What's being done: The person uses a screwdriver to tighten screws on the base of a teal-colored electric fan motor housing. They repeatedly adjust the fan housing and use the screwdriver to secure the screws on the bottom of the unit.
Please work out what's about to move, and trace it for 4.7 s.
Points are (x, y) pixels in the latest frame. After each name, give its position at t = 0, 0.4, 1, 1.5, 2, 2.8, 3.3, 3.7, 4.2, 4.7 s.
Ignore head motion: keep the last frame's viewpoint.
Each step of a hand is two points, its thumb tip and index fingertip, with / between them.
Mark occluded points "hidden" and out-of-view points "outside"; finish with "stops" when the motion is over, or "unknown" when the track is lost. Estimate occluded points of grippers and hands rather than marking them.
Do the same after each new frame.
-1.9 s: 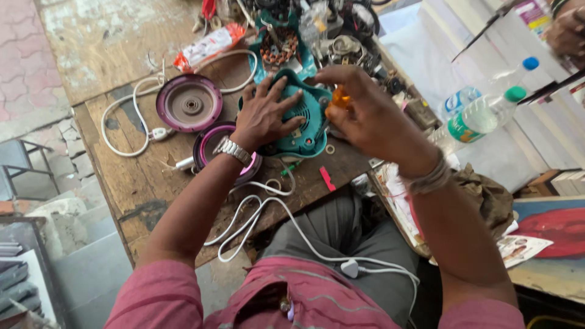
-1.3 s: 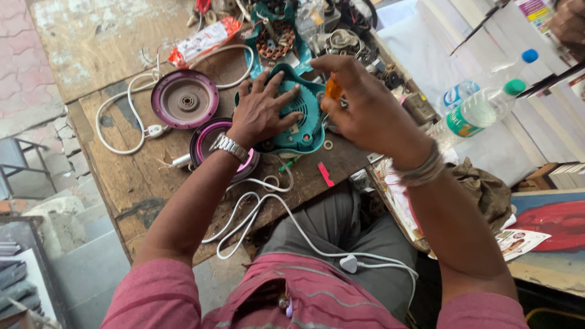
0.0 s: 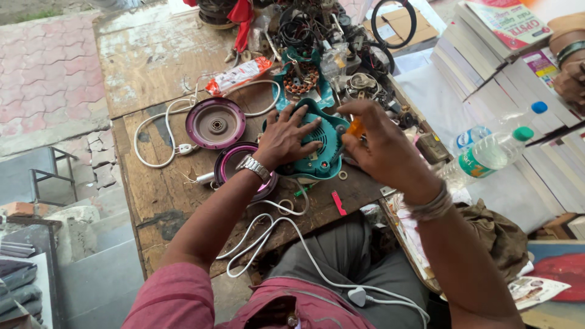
orange-handled screwdriver: (356, 129) (355, 132) (347, 139) (351, 137) (355, 130) (352, 134) (374, 127) (373, 133) (368, 128) (364, 137)
teal motor housing: (309, 142) (309, 144) (308, 145) (305, 146) (306, 146) (305, 147) (318, 143) (317, 144) (316, 144) (317, 152)
left hand: (320, 146)/(319, 120) (319, 148)/(318, 123) (318, 150)/(318, 124) (316, 152)/(315, 126) (317, 151)/(316, 125) (316, 151)/(316, 125) (327, 149)/(326, 123) (326, 152)/(325, 125) (325, 151)/(325, 124) (326, 157)/(325, 131)
right hand: (340, 138)/(341, 108) (340, 143)/(337, 113) (333, 145)/(338, 115) (339, 147)/(338, 122) (337, 141)/(341, 108) (350, 143)/(340, 116) (368, 135)/(373, 103) (372, 140)/(376, 108) (360, 139)/(357, 107) (359, 141)/(359, 116)

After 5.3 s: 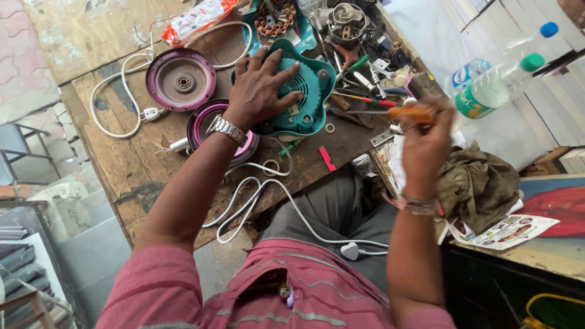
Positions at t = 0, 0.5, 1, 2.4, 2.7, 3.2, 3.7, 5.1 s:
orange-handled screwdriver: (407, 113) (333, 132) stops
black and magenta fan motor cover with shaft: (222, 133) (222, 133) (222, 133) (121, 150) (139, 155) (140, 148) stops
left hand: (301, 97)/(297, 66) (297, 99)/(293, 66) (293, 84)/(288, 57) (113, 162)/(102, 165) (133, 170)/(129, 172) (216, 141)/(212, 126) (208, 142)/(204, 135) (222, 141)/(218, 140)
right hand: (400, 111)/(425, 96) (340, 133)/(337, 128) (322, 177)/(320, 172) (347, 195)/(345, 192) (346, 194)/(345, 191) (346, 191)/(343, 187) stops

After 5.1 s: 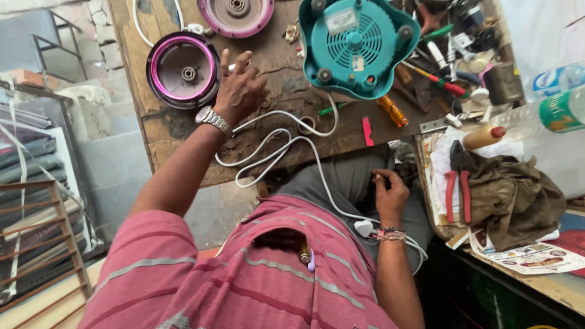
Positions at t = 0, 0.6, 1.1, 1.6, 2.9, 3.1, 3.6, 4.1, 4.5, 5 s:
teal motor housing: (356, 40) (356, 40) (356, 40) (356, 40) (356, 43) (357, 44) (363, 49) (365, 50) (364, 41) (357, 39)
left hand: (267, 86)/(263, 83) (233, 129)/(228, 130) (236, 142)/(226, 143) (306, 150)/(306, 155) (310, 92)/(315, 100) (315, 99)/(320, 103) (316, 107)/(321, 110) (318, 104)/(322, 108) (317, 89)/(321, 96) (312, 84)/(314, 66)
right hand: (379, 170)/(377, 167) (381, 174)/(379, 171) (381, 175)/(380, 172) (334, 174)/(340, 165) (322, 80)/(321, 74) (326, 86)/(322, 80) (321, 88)/(318, 87) (325, 89)/(325, 85) (338, 76)/(330, 65) (397, 117)/(411, 96)

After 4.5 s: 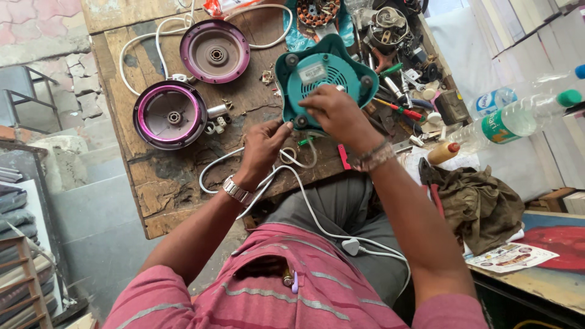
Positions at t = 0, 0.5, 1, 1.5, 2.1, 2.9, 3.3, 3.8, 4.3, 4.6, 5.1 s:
orange-handled screwdriver: (362, 138) (362, 138) (383, 136) (466, 115) (357, 96) (330, 89) (326, 103) (332, 99) (327, 97) (322, 99) (324, 91)
teal motor housing: (325, 82) (319, 81) (320, 78) (318, 80) (316, 80) (314, 77) stops
left hand: (290, 125)/(295, 130) (286, 120)/(286, 105) (312, 128)/(305, 122) (310, 129)/(303, 127) stops
right hand: (307, 112)/(300, 103) (365, 143)/(374, 125) (384, 139)/(390, 127) (462, 117)/(536, 99) (347, 109)/(361, 68) (326, 104)/(316, 68) (326, 113)/(314, 92) (332, 113)/(321, 91) (329, 112)/(315, 92) (327, 115)/(311, 97) (311, 105)/(309, 65)

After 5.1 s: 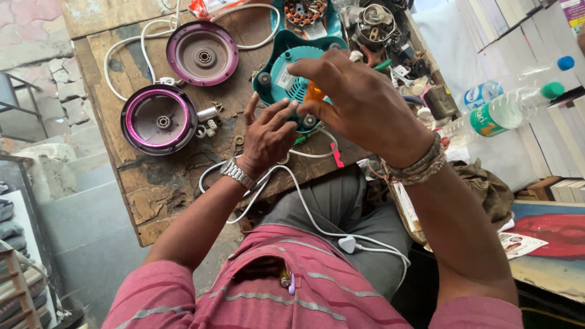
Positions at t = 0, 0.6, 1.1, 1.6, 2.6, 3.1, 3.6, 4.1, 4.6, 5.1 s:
left hand: (297, 129)/(291, 130) (298, 128)/(292, 129) (296, 129)/(292, 126) (294, 127)/(290, 125) (295, 126)/(288, 125) (292, 125)/(287, 125) (293, 126)/(288, 124) (291, 122)/(289, 121) (292, 118)/(288, 121) (296, 122)/(292, 116)
right hand: (301, 107)/(297, 67) (297, 104)/(289, 62) (292, 98)/(295, 54) (294, 96)/(290, 62) (296, 107)/(293, 66) (296, 97)/(302, 57) (292, 99)/(293, 58) (298, 95)/(294, 53) (295, 99)/(291, 56) (297, 98)/(299, 55)

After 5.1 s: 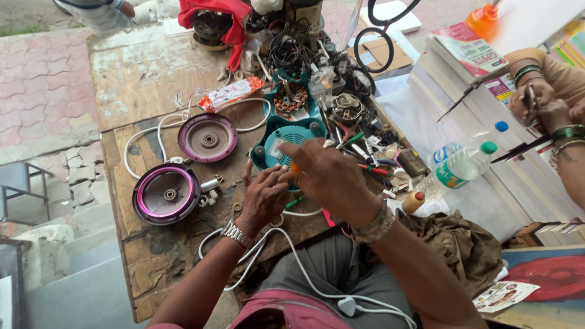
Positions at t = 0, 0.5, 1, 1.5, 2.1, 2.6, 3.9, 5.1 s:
right hand: (287, 173)/(285, 142) (290, 169)/(283, 145) (290, 173)/(284, 142) (287, 178)/(279, 152) (287, 176)/(278, 151) (297, 174)/(288, 145) (297, 176)/(285, 154) (297, 175)/(286, 153)

